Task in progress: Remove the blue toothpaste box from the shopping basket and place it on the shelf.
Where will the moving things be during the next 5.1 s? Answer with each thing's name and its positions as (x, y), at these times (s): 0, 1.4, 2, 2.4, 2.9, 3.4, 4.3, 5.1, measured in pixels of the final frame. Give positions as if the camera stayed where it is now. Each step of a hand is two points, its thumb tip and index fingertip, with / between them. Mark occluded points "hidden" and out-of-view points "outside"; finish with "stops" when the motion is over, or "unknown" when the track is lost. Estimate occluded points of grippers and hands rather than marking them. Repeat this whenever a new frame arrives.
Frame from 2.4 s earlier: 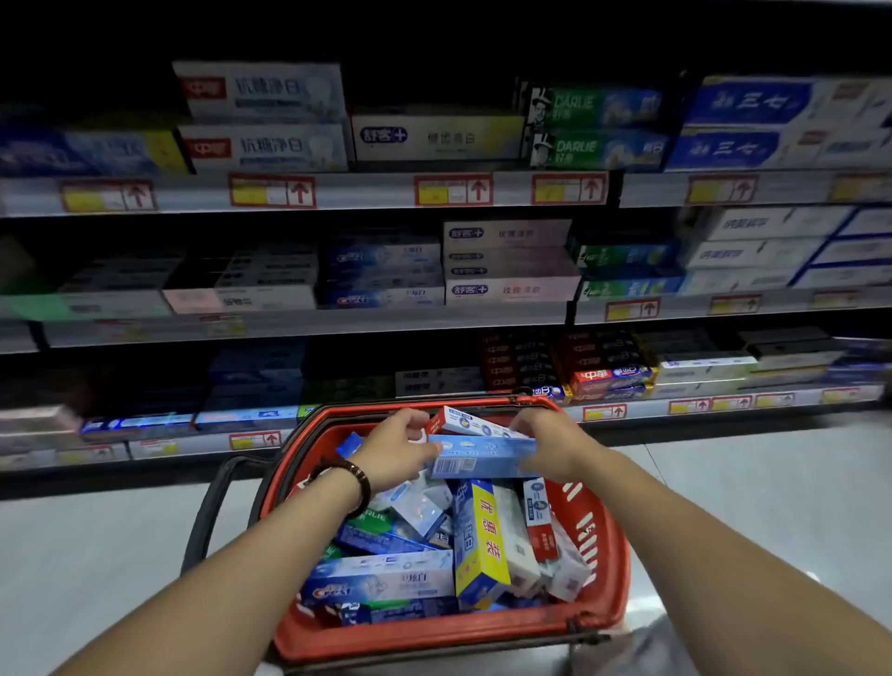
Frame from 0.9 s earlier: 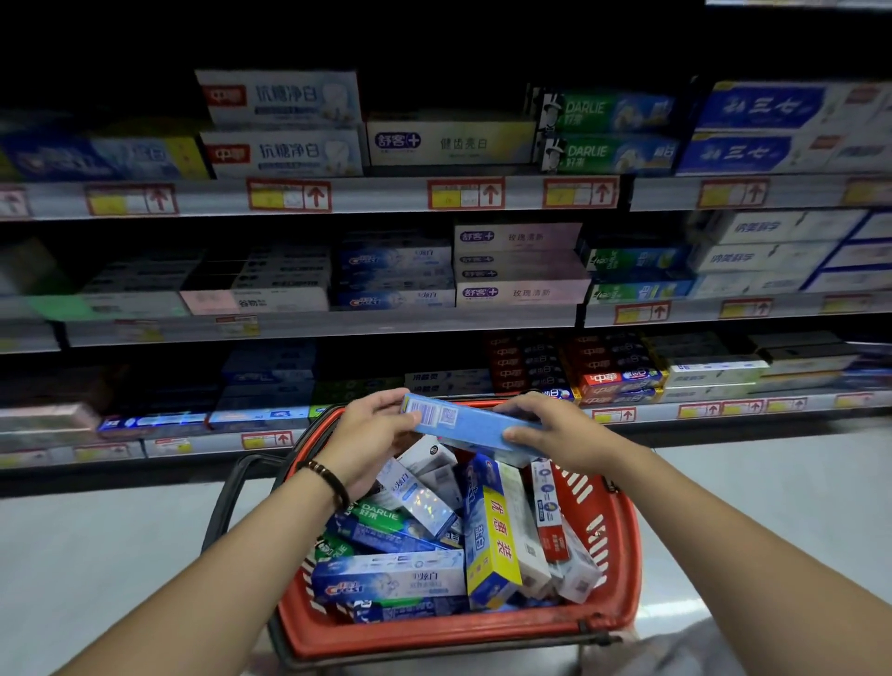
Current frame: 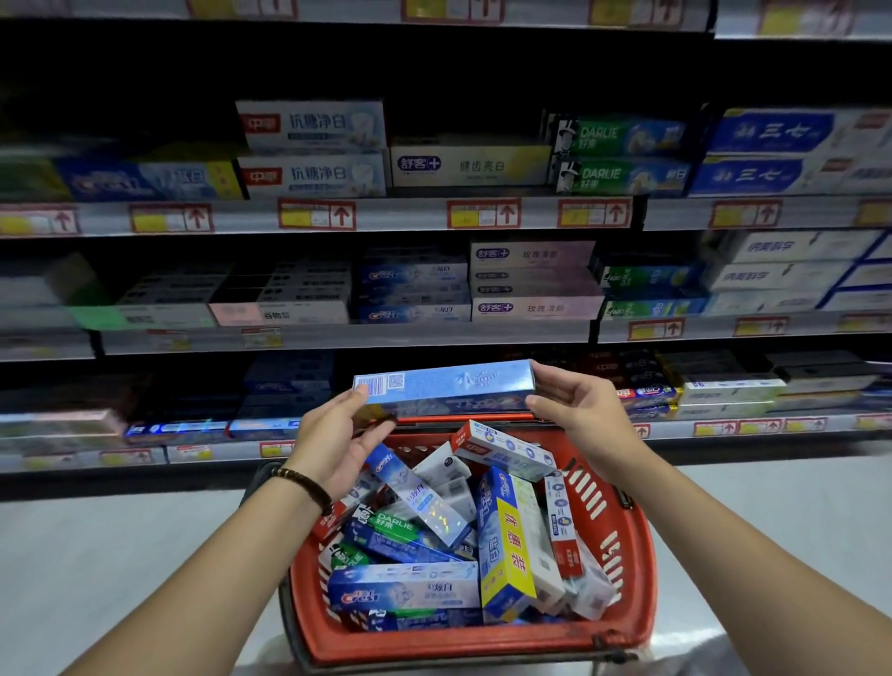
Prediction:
blue Crest toothpaste box with yellow end: (443, 389) (421, 374) (412, 356) (398, 341) (385, 344) (361, 367) (160, 238) (83, 104)
left hand: (369, 390)/(371, 393) (376, 387)/(388, 385) (394, 376)/(411, 396) (408, 381)/(423, 384) (378, 357)/(370, 343) (284, 340)/(289, 330) (59, 246)/(66, 227) (29, 121)/outside
right hand: (530, 406)/(529, 365) (510, 319)/(499, 321) (458, 353)/(457, 337) (407, 412)/(425, 344) (434, 394)/(443, 359) (432, 399)/(450, 362) (278, 238)/(290, 247) (198, 123)/(182, 105)

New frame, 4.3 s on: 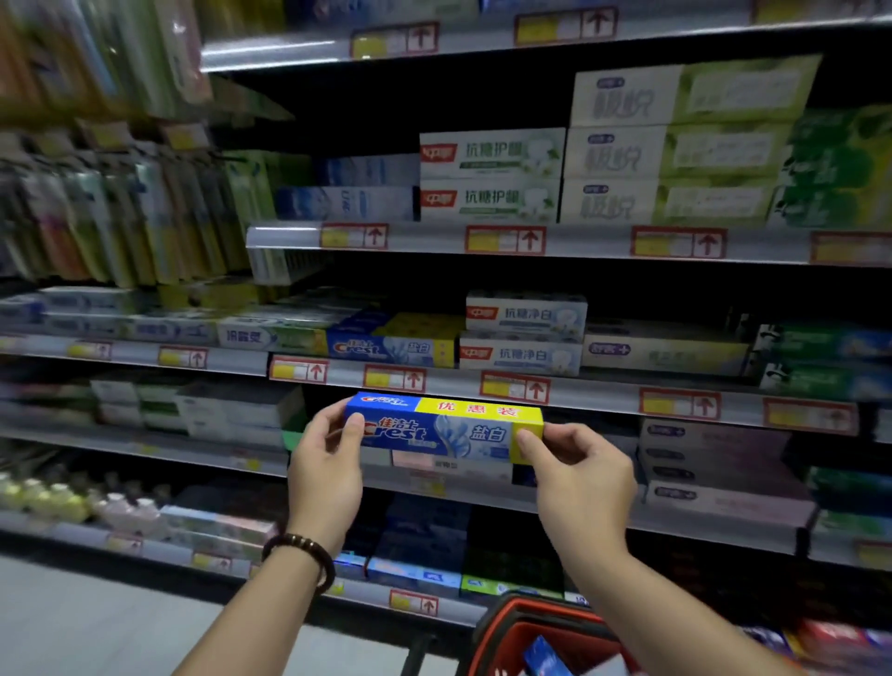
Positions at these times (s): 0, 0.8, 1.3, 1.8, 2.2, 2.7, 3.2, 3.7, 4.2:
blue Crest toothpaste box with yellow end: (443, 428) (380, 312) (394, 314) stops
left hand: (352, 415)/(358, 400) (328, 307)/(303, 292) (339, 322)/(332, 322) (340, 330)/(330, 327) (342, 327)/(335, 327) (343, 325)/(333, 327) (344, 326)/(333, 328) (365, 312)/(337, 290) (449, 350)/(420, 324)
right hand: (522, 429)/(532, 439) (446, 317)/(436, 303) (441, 331)/(460, 311) (433, 327)/(445, 315) (433, 332)/(447, 327) (429, 337)/(440, 328) (427, 340)/(436, 325) (438, 314)/(461, 296) (516, 343)/(538, 322)

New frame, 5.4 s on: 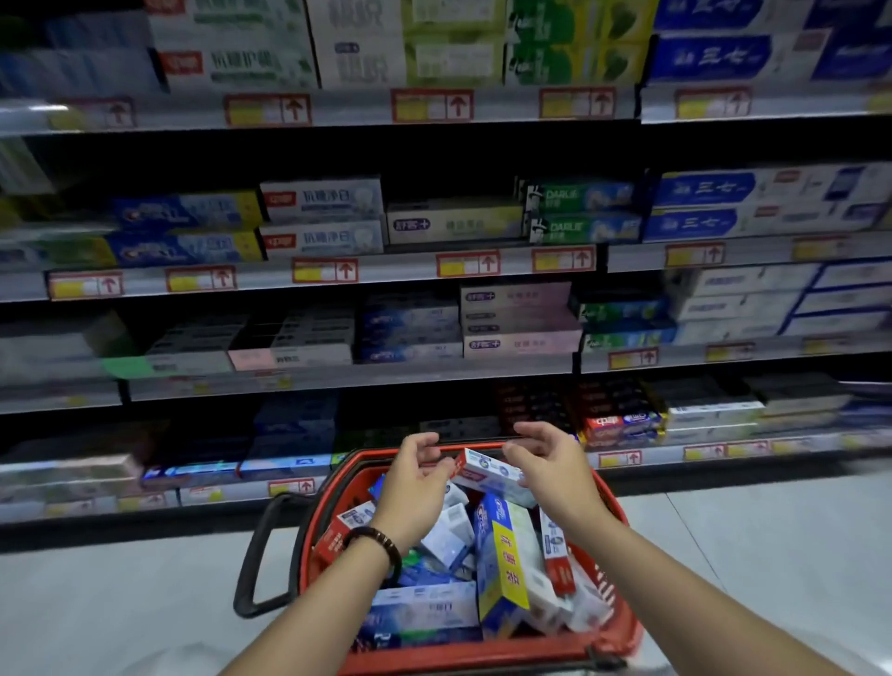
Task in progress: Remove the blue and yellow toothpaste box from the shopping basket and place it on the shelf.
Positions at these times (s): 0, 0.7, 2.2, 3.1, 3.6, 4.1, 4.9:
blue and yellow Crest toothpaste box: (499, 555) (504, 565) (509, 552) (521, 496) (507, 473) (479, 444) (438, 402)
left hand: (447, 459)/(439, 439) (479, 526)/(488, 510) (471, 498)/(475, 484) (451, 494)/(445, 475) (426, 480)/(436, 468) (402, 454)/(398, 446) (356, 412)/(357, 408)
right hand: (506, 446)/(513, 430) (494, 548)/(519, 532) (506, 557)/(534, 568) (545, 466)/(568, 473) (549, 437)/(565, 444) (554, 438)/(564, 438) (531, 403)/(526, 404)

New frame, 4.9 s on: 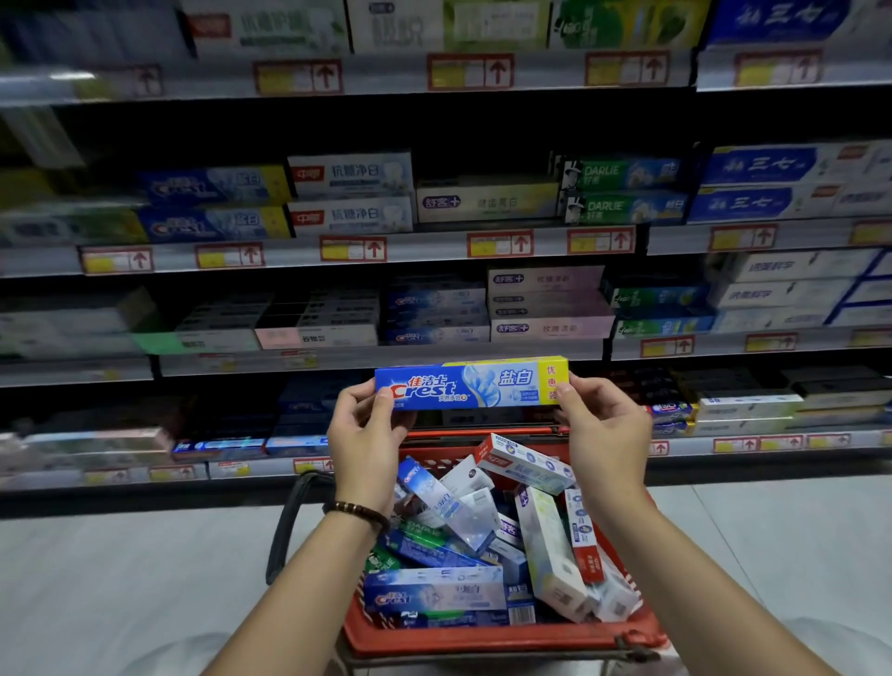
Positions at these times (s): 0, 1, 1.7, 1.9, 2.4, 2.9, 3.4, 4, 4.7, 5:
blue and yellow Crest toothpaste box: (471, 385) (331, 277) (230, 222) (217, 210) (211, 200) (220, 204) (219, 203) (214, 190) stops
left hand: (383, 393)/(384, 388) (229, 270)/(210, 254) (147, 233)/(115, 200) (139, 216)/(107, 182) (149, 205)/(108, 182) (157, 216)/(121, 187) (151, 217)/(105, 183) (194, 207)/(184, 204) (345, 279)/(345, 275) (404, 333)/(403, 327)
right hand: (564, 388)/(559, 389) (410, 262)/(408, 252) (279, 211)/(282, 188) (258, 203)/(252, 167) (242, 197)/(260, 165) (254, 206)/(257, 181) (253, 207)/(272, 176) (299, 191)/(310, 176) (415, 258)/(416, 245) (459, 318)/(458, 304)

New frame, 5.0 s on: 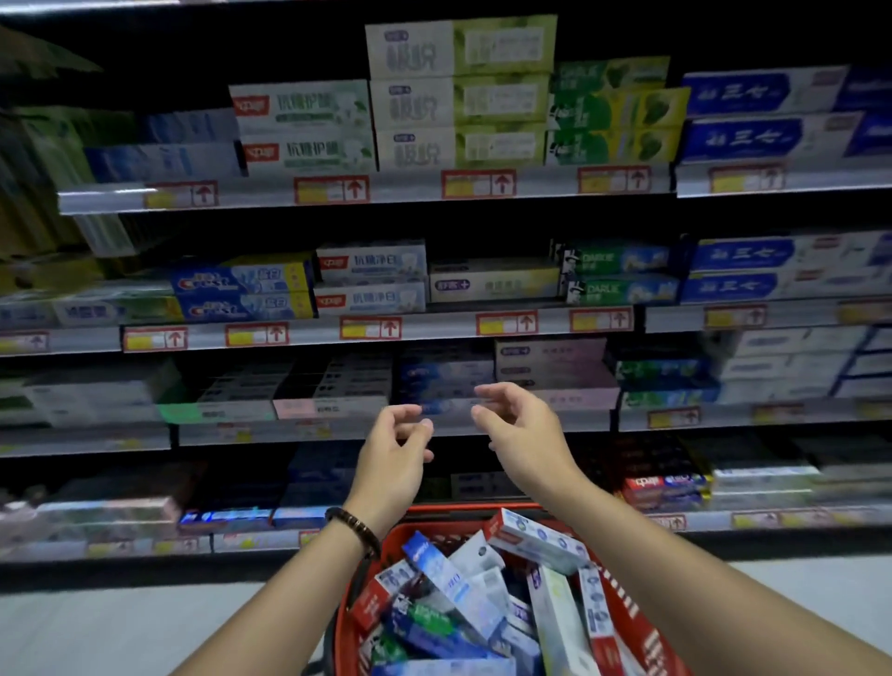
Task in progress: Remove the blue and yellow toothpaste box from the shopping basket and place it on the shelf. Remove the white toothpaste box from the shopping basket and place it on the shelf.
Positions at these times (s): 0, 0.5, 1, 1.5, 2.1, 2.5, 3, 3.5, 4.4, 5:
white toothpaste box with red logo: (537, 541) (537, 541) (541, 544) (535, 544) (538, 546) (539, 548) (512, 527) (488, 497) (458, 458) (456, 438)
left hand: (423, 417)/(422, 411) (463, 485)/(460, 476) (495, 522)/(492, 510) (503, 522)/(499, 504) (508, 536)/(508, 506) (504, 530)/(504, 512) (474, 506)/(473, 491) (436, 484)/(439, 470) (393, 448)/(391, 451) (387, 450)/(383, 433)
right hand: (475, 404)/(474, 391) (538, 474)/(535, 460) (569, 505)/(564, 498) (558, 512)/(555, 508) (566, 502)/(560, 502) (573, 502)/(567, 502) (575, 502)/(569, 501) (546, 487)/(556, 476) (513, 454)/(516, 456) (512, 436)/(509, 441)

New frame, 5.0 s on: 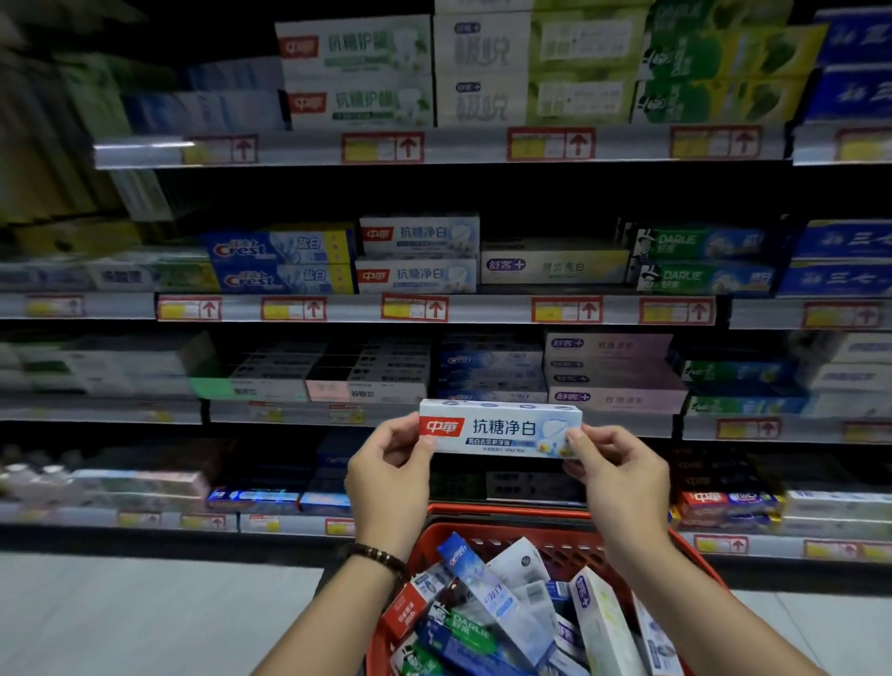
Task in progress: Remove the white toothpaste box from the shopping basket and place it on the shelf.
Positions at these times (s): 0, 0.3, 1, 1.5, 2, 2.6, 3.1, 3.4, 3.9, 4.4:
white toothpaste box with red logo: (500, 429) (484, 385) (436, 266) (425, 243) (418, 235) stops
left hand: (428, 439)/(425, 419) (411, 410)/(408, 377) (381, 288)/(360, 255) (384, 278)/(354, 245) (389, 271)/(354, 234) (392, 279)/(355, 244) (396, 281)/(357, 246) (399, 283)/(358, 250) (402, 284)/(355, 253) (409, 286)/(359, 256)
right hand: (572, 433)/(569, 438) (555, 384)/(556, 385) (497, 275)/(502, 266) (476, 252)/(488, 230) (457, 253)/(481, 227) (460, 265)/(485, 233) (463, 266)/(488, 238) (456, 270)/(483, 240) stops

